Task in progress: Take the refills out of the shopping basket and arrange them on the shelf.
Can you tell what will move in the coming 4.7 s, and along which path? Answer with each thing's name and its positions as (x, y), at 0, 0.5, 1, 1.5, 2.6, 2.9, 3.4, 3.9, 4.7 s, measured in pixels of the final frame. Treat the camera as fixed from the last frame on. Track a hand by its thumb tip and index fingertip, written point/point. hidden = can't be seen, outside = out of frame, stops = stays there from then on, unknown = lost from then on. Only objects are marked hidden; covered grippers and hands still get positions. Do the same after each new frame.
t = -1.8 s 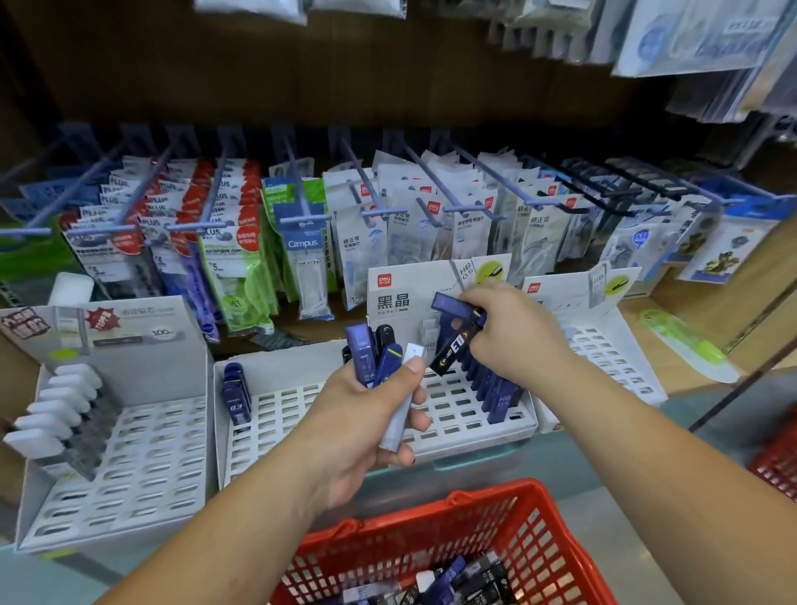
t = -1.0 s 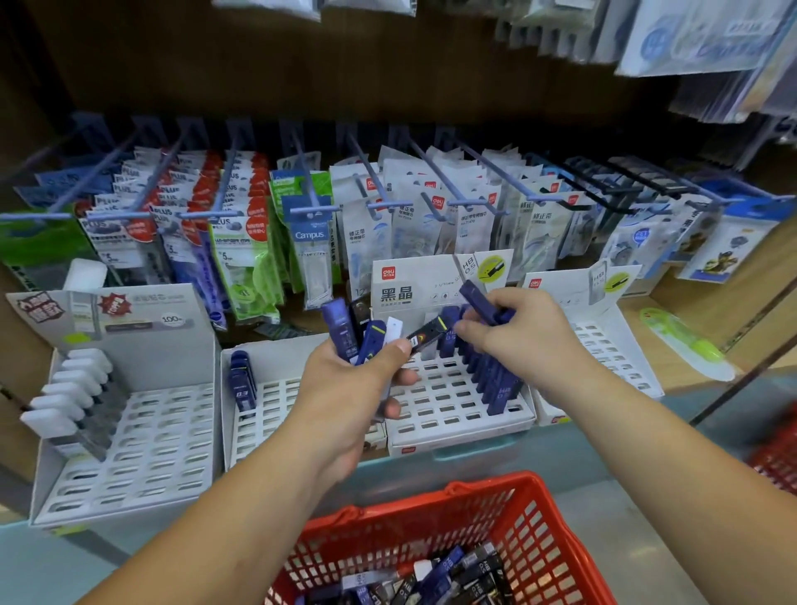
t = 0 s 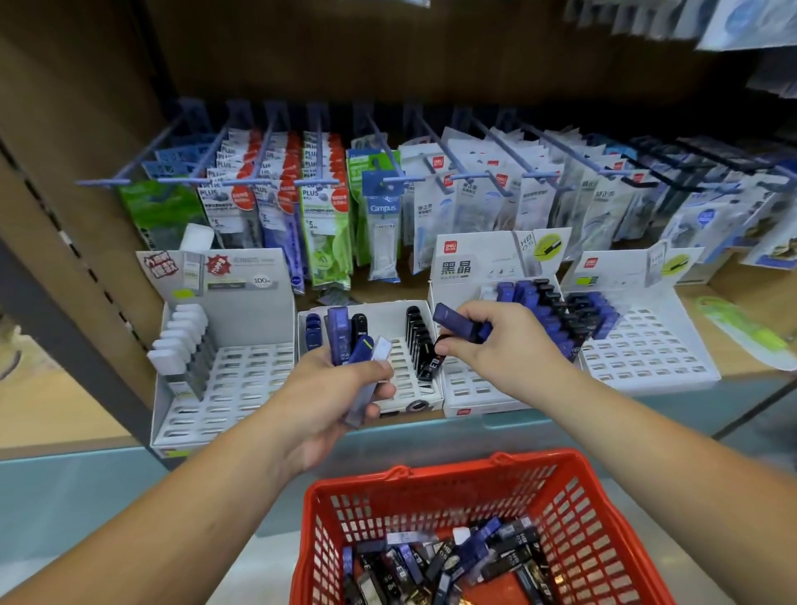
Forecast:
dark blue refill case: (456, 322) (435, 343) (452, 310) (547, 261) (497, 297) (486, 279) (461, 323) (452, 333) (476, 303)
white refill case: (369, 380) (369, 382) (390, 379) (481, 318) hidden hidden (488, 296) stops
black refill case: (360, 328) (360, 330) (385, 325) (431, 304) (467, 322) (441, 319) (434, 363) (431, 376) hidden
dark blue refill case: (362, 352) (361, 355) (382, 351) (432, 330) (436, 337) (410, 333) (378, 359) (378, 361) hidden
purple refill case: (339, 334) (339, 336) (359, 337) (409, 318) (412, 316) (388, 313) (364, 347) (364, 348) (358, 336)
left hand: (394, 366)/(383, 357) (390, 368)/(382, 359) (410, 353)/(404, 355) (460, 331)/(460, 339) (469, 350)/(460, 342) (442, 342)/(441, 335) (399, 369)/(391, 376) (400, 373)/(388, 374) (404, 350)/(406, 358)
right hand: (433, 346)/(457, 342) (431, 354)/(436, 351) (424, 333)/(438, 325) (511, 284)/(512, 283) (505, 305)/(486, 292) (454, 298)/(457, 304) (437, 343)/(450, 345) (429, 354)/(441, 339) (447, 330)/(446, 326)

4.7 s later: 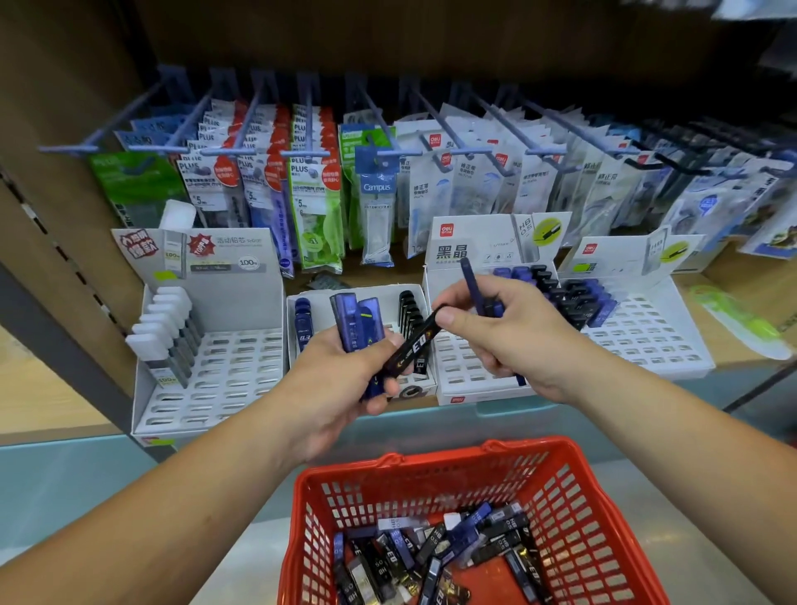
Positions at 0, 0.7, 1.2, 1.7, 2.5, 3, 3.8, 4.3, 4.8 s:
dark blue refill case: (473, 288) (447, 329) (433, 327) (514, 275) (670, 252) (632, 296) (618, 285) (641, 244) (575, 225)
black refill case: (415, 342) (426, 359) (423, 364) (423, 361) stops
purple refill case: (372, 324) (378, 336) (379, 334) (457, 318) (639, 293) (612, 314) (619, 316) stops
purple refill case: hidden hidden hidden hidden hidden hidden (584, 297) (558, 269) (517, 260)
dark blue refill case: hidden hidden hidden hidden hidden (580, 309) hidden hidden (471, 272)
purple refill case: (350, 322) (351, 330) (352, 328) (395, 307) (570, 286) (563, 291) (540, 246) (488, 266) (460, 271)
black HB refill case: hidden (340, 328) (339, 326) (380, 309) (552, 284) (546, 291) (527, 242) (476, 263) (452, 266)
left hand: (398, 337)/(400, 344) (392, 370)/(389, 355) (391, 369)/(384, 354) (443, 341)/(444, 329) (592, 303)/(576, 313) (586, 300)/(580, 318) (586, 270)/(576, 283) (532, 278)/(527, 292) (513, 286)/(482, 292)
right hand: (443, 316)/(442, 311) (432, 346)/(436, 338) (421, 345)/(422, 327) (480, 291)/(468, 284) (644, 274)/(643, 269) (616, 313)/(615, 308) (588, 337)/(596, 324) (585, 260)/(575, 271) (527, 244)/(520, 226)

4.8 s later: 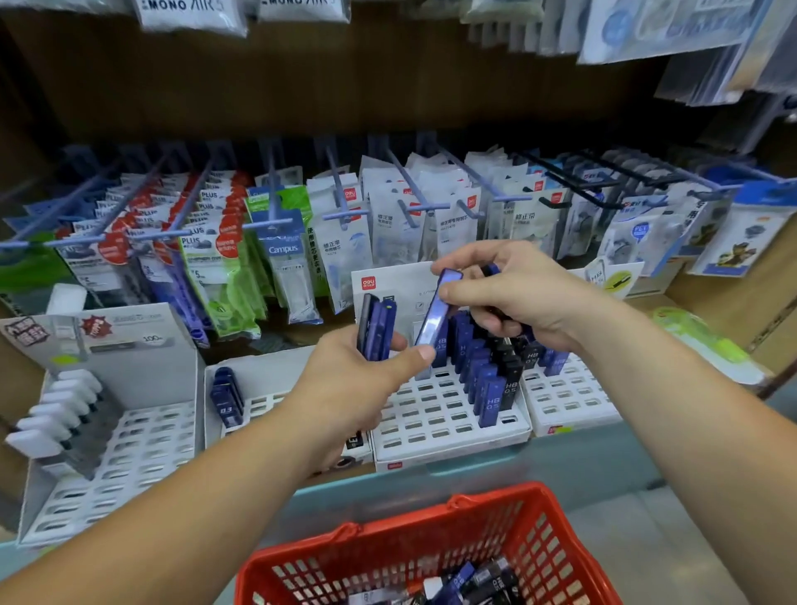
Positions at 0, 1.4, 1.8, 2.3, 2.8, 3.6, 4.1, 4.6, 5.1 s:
dark blue refill case: (491, 271) (471, 313) (487, 288) (401, 318) (275, 350) (261, 336) (247, 359) (227, 382) (225, 358)
purple refill case: (437, 311) (441, 346) (435, 338) stops
dark blue refill case: (386, 329) (390, 331) (423, 333) (324, 357) (195, 383) (184, 392) (207, 415) (204, 423) (196, 432)
purple refill case: (375, 329) (369, 341) (397, 336) (261, 334) (144, 350) (154, 408) (148, 437) (138, 437) (159, 437)
black HB refill case: (365, 324) (355, 333) (382, 329) (241, 327) (121, 346) (145, 395) (133, 409) (121, 415) (139, 427)
left hand: (429, 341)/(403, 348) (392, 362)/(397, 348) (420, 355)/(423, 348) (293, 349)/(291, 358) (172, 368)/(177, 379) (176, 430)/(170, 438) (161, 423)/(168, 431) (144, 439)/(155, 435) (154, 431)/(183, 433)
right hand: (444, 295)/(437, 276) (442, 342)/(444, 327) (436, 303)/(429, 299) (360, 350)/(365, 349) (236, 381)/(236, 379) (227, 355)/(210, 342) (213, 380)/(234, 381) (207, 405)/(223, 399) (185, 388)/(186, 380)

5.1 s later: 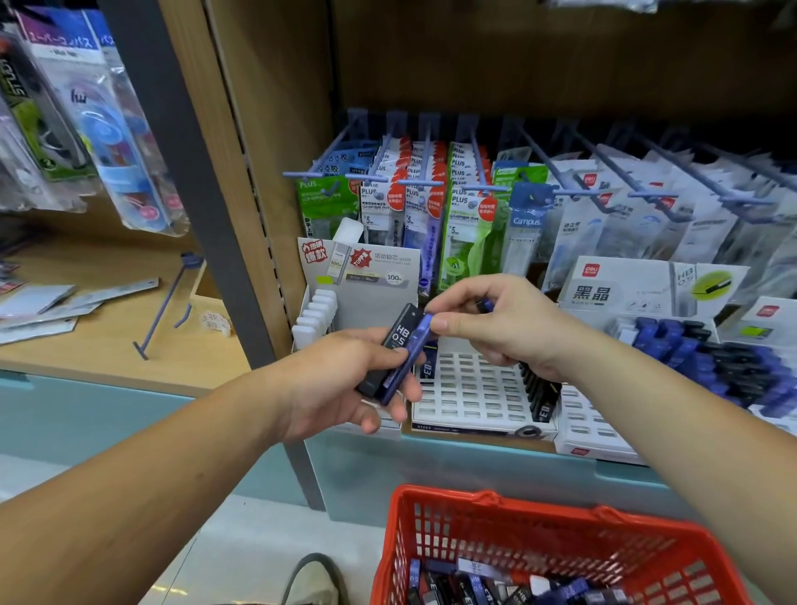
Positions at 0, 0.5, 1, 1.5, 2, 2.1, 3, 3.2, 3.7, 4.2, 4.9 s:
dark blue refill case: (486, 306) (513, 345) (469, 321) (442, 336) (443, 351) (435, 351) (427, 364) hidden hidden hidden hidden
black refill case: hidden (503, 327) (456, 303) (423, 302) (409, 319) (408, 324) (420, 336) (451, 338) (531, 315) (520, 333) (511, 343)
purple refill case: (406, 358) (432, 324) (406, 313) (375, 310) (363, 321) (359, 322) (371, 329) (398, 322) (477, 335) (477, 354) (479, 351)
black HB refill case: (392, 346) (436, 301) (408, 291) (375, 288) (364, 301) (363, 302) (374, 311) (400, 305) (468, 334) (468, 351) (470, 355)
left hand: (404, 352)/(423, 361) (475, 327)/(463, 368) (453, 331)/(457, 347) (421, 330)/(420, 340) (398, 345)/(399, 356) (391, 349)/(394, 364) (398, 361)/(400, 377) (425, 352)/(426, 372) (504, 365)/(486, 364) (489, 380)/(486, 383) (489, 384)/(488, 377)
right hand: (435, 324)/(431, 317) (501, 251)/(499, 293) (460, 318)/(446, 311) (454, 337)/(461, 318) (447, 358)/(448, 349) (439, 358)/(443, 350) (443, 353)/(447, 319) (449, 352)/(434, 325) (533, 318)/(533, 280) (518, 308)/(523, 301) (508, 322)/(507, 322)

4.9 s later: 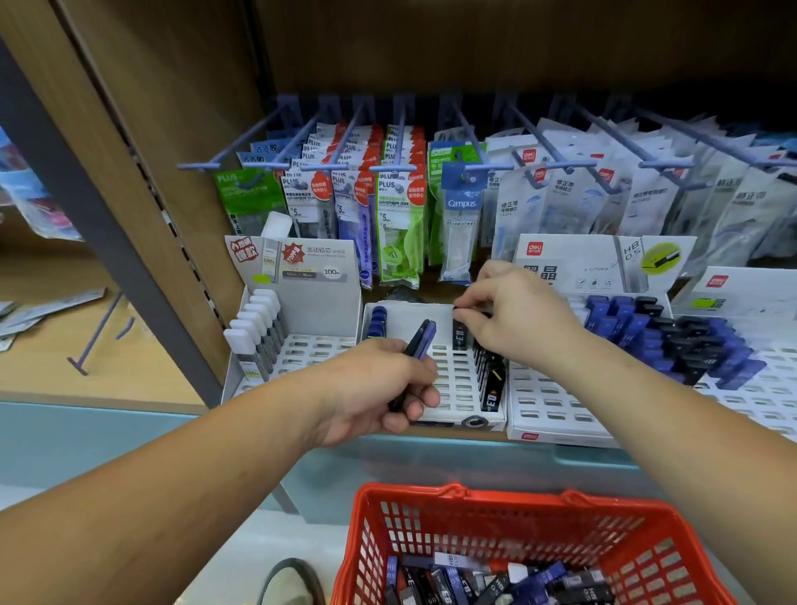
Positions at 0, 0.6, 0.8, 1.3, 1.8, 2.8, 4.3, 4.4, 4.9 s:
purple refill case: (422, 343) (472, 330) (529, 322) (599, 322) (616, 332) (613, 338) (623, 321) stops
black HB refill case: (412, 348) (460, 314) (484, 299) (557, 294) (559, 311) (578, 332) (688, 348) (698, 353) (717, 389)
left hand: (433, 377)/(432, 370) (486, 326)/(489, 356) (510, 320)/(520, 341) (580, 315)/(586, 330) (566, 329)/(571, 340) (576, 327)/(596, 317) (645, 386)/(674, 395) (652, 392)/(683, 402) (613, 423)/(612, 399)
right hand: (455, 310)/(455, 310) (498, 302)/(492, 287) (560, 282)/(552, 263) (664, 296)/(648, 289) (633, 307)/(654, 314) (614, 328)/(627, 308) (707, 337)/(693, 327) (717, 343)/(709, 333) (730, 371)/(727, 360)

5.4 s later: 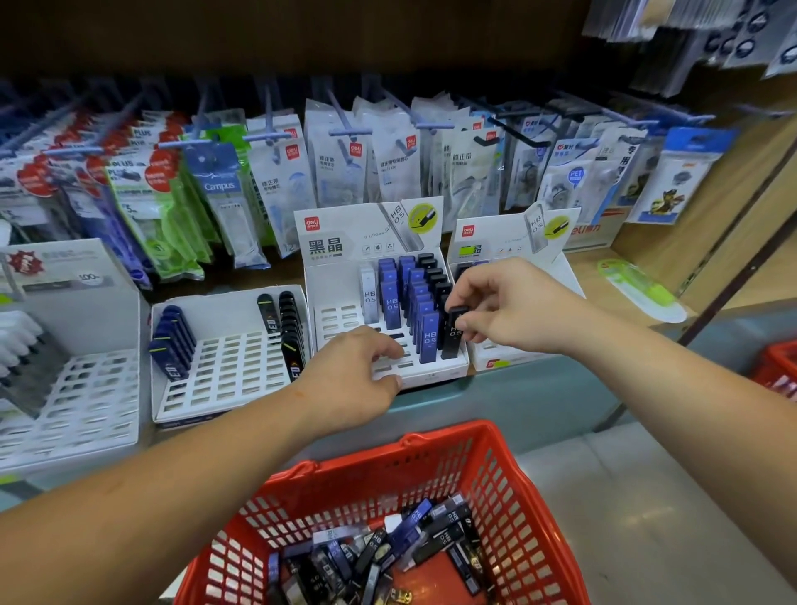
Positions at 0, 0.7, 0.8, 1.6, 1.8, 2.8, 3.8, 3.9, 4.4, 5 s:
bunch of assorted refill cases: hidden outside outside outside outside outside outside outside outside (153, 546)
dark blue refill case: hidden hidden hidden outside outside hidden outside outside outside (350, 454)
left hand: (399, 373)/(402, 349) (339, 486)/(352, 463) (329, 536)/(341, 511) outside outside outside outside outside outside (289, 517)/(283, 507)
right hand: (464, 321)/(453, 313) (395, 534)/(428, 520) (378, 599)/(411, 583) outside outside outside outside outside (368, 583)/outside (266, 452)/(274, 455)

